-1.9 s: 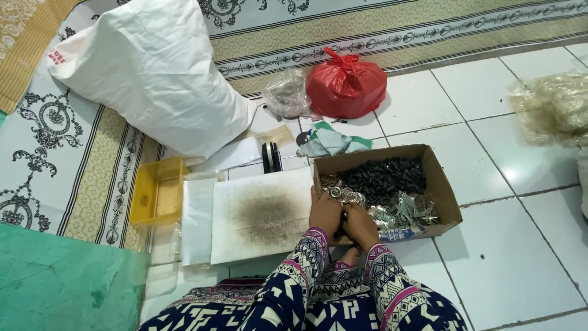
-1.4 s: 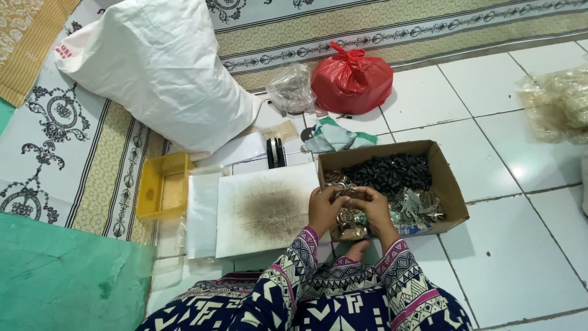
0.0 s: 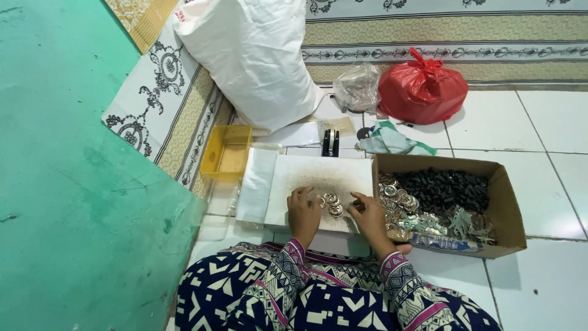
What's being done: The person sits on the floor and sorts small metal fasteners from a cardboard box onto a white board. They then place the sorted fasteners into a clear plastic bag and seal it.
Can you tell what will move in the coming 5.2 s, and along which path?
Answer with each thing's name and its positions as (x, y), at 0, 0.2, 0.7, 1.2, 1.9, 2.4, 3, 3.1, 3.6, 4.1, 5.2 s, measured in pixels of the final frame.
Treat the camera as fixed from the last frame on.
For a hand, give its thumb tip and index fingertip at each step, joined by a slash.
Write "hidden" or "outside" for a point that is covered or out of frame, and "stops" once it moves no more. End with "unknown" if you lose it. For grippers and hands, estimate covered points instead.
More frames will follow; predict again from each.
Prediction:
bunch of round silver metal fasteners: hidden hidden hidden hidden (403, 194) (363, 189) (327, 191) (328, 191) hidden hidden hidden
left hand: (318, 198)/(313, 190) (351, 197)/(351, 189) (392, 205)/(391, 208) (391, 201)/(391, 204) (402, 192)/(395, 187) (361, 185)/(351, 184) (310, 190)/(310, 186) (306, 190)/(308, 186) (339, 190)/(343, 186) (393, 216)/(392, 215) (395, 198)/(393, 185)
right hand: (347, 207)/(352, 194) (376, 196)/(380, 184) (399, 211)/(399, 198) (395, 207)/(391, 201) (406, 197)/(420, 183) (366, 191)/(379, 175) (333, 194)/(336, 175) (333, 195)/(336, 176) (375, 191)/(376, 181) (394, 221)/(396, 211) (407, 201)/(415, 189)

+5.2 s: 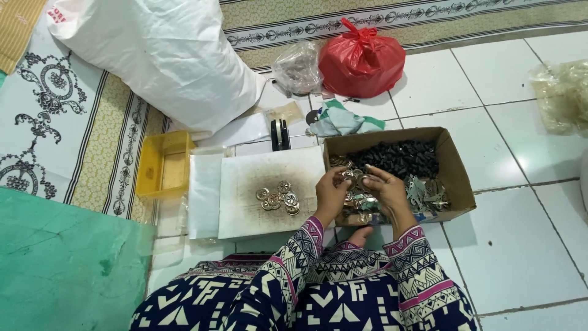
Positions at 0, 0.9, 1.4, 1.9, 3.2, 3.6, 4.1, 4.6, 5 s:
bunch of round silver metal fasteners: (355, 177) (304, 185) (278, 183) (276, 186) hidden hidden hidden hidden hidden
bunch of round silver metal fasteners: hidden hidden hidden hidden hidden hidden (359, 178) (334, 180) (292, 190)
left hand: (349, 181)/(345, 169) (304, 189)/(292, 177) (272, 188)/(263, 180) (263, 194)/(261, 181) (356, 191)/(352, 183) (352, 189)/(352, 191) (349, 175)/(350, 168) (331, 184)/(321, 171) (289, 190)/(283, 182)
right hand: (362, 181)/(368, 167) (315, 185)/(317, 165) (283, 183)/(282, 165) (298, 187)/(293, 175) (360, 196)/(355, 180) (362, 191)/(356, 182) (366, 181)/(368, 178) (339, 184)/(341, 178) (297, 193)/(300, 185)

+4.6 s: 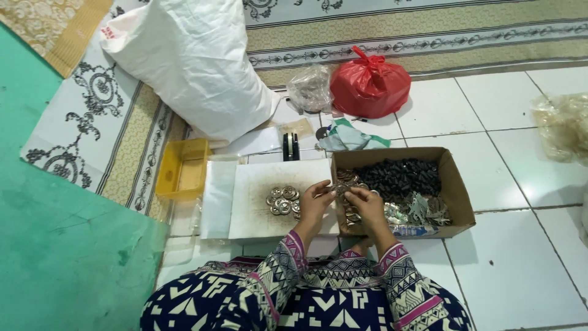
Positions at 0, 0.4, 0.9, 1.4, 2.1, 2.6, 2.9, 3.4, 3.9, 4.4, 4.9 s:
bunch of round silver metal fasteners: (340, 190) (300, 197) (282, 197) (282, 196) hidden hidden hidden hidden hidden hidden hidden
bunch of round silver metal fasteners: hidden hidden hidden hidden hidden hidden hidden (365, 190) (362, 184) (330, 187) (285, 192)
left hand: (336, 193)/(328, 181) (297, 197)/(291, 189) (278, 197)/(271, 190) (267, 195)/(266, 185) (360, 206)/(363, 202) (351, 203)/(348, 198) (354, 203)/(354, 203) (361, 194)/(360, 189) (359, 186)/(352, 179) (328, 190)/(320, 186) (278, 196)/(272, 191)
right hand: (344, 194)/(347, 189) (304, 200)/(307, 193) (289, 198)/(292, 192) (312, 193)/(314, 186) (362, 203)/(361, 197) (360, 206)/(357, 201) (360, 209)/(359, 207) (368, 193)/(372, 188) (364, 189)/(371, 178) (335, 192)/(344, 176) (288, 197)/(293, 181)

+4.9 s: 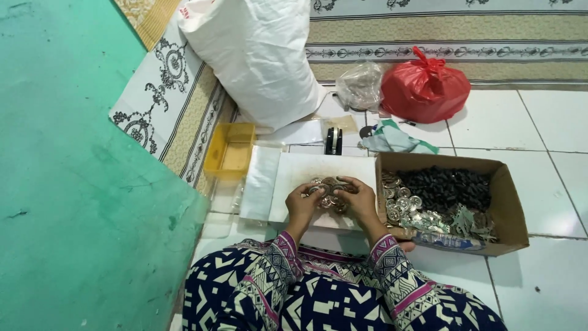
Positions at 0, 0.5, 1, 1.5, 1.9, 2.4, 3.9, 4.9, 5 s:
bunch of round silver metal fasteners: hidden hidden hidden hidden hidden (404, 199) (330, 191) hidden hidden
left hand: (323, 190)/(317, 184) (302, 190)/(304, 180) (352, 187)/(355, 182) (399, 214)/(393, 206) (389, 214)/(386, 215) (397, 204)/(397, 201) (324, 192)/(319, 183) (396, 207)/(402, 205) (406, 211)/(408, 211)
right hand: (332, 193)/(338, 177) (342, 197)/(342, 179) (407, 199)/(410, 186) (397, 218)/(395, 198) (397, 214)/(392, 195) (404, 213)/(405, 194) (336, 196)/(350, 169) (409, 210)/(412, 195) (407, 219)/(410, 206)

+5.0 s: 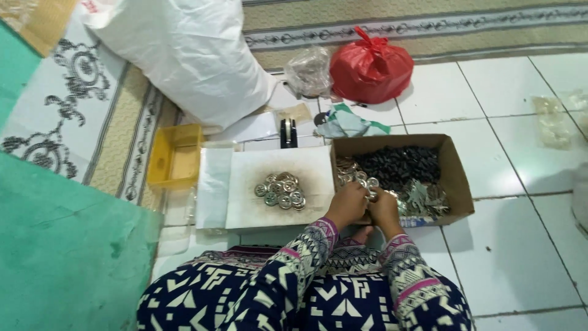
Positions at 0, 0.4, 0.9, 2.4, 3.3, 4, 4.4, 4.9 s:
left hand: (365, 196)/(367, 196) (360, 204)/(356, 188) (354, 199)/(353, 200) (288, 198)/(282, 194) (309, 197)/(315, 192) (358, 204)/(354, 200) (355, 203)/(354, 206) (363, 192)/(360, 189)
right hand: (368, 202)/(370, 188) (361, 206)/(355, 186) (360, 201)/(352, 185) (294, 193)/(298, 178) (331, 185)/(333, 166) (361, 207)/(358, 189) (360, 204)/(355, 192) (367, 192)/(373, 172)

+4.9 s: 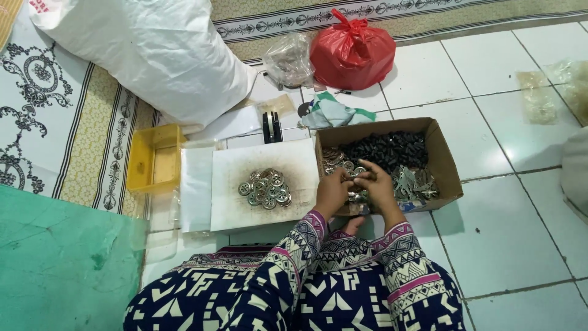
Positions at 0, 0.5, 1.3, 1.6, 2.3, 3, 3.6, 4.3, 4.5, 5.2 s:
bunch of round silver metal fasteners: (353, 177) (350, 175) (299, 177) (272, 178) hidden hidden hidden hidden hidden hidden
small clear plastic bag: hidden hidden hidden hidden hidden (182, 209) (180, 210) (181, 208) (185, 207) (191, 199)
left hand: (349, 182)/(346, 179) (344, 175)/(342, 165) (296, 176)/(292, 171) (259, 181)/(255, 177) (236, 185)/(232, 175) (185, 223)/(185, 218) (183, 217)/(185, 213) (174, 203)/(173, 206) (178, 197)/(168, 197) (180, 199)/(179, 203)
right hand: (353, 181)/(359, 160) (353, 177)/(365, 157) (306, 175)/(317, 155) (283, 174)/(284, 157) (274, 173)/(272, 160) (200, 224)/(182, 206) (194, 226)/(177, 200) (194, 215)/(181, 183) (199, 201)/(192, 172) (203, 185)/(212, 152)

